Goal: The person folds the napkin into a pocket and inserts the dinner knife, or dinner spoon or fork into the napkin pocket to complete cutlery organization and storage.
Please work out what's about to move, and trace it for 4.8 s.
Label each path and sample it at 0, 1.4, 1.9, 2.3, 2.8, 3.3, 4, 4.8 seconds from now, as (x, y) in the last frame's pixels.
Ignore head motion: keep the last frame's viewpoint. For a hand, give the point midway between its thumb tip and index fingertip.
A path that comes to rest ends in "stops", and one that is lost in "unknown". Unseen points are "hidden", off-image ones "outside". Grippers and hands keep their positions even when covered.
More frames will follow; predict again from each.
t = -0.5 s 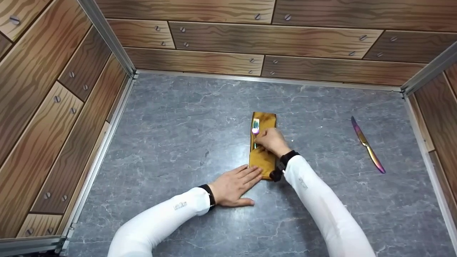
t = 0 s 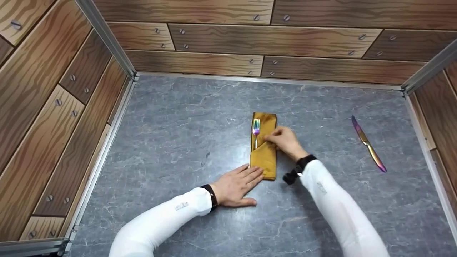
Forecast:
iridescent dinner knife: (368, 144) (367, 147) (340, 143) (315, 141) (304, 122) (287, 119) (280, 124) (277, 111)
left hand: (266, 190) (314, 177) (315, 177) (309, 170) (298, 153) (291, 148) (283, 159) (275, 190)
right hand: (273, 141) (370, 153) (346, 152) (322, 147) (308, 132) (293, 128) (286, 129) (283, 115)

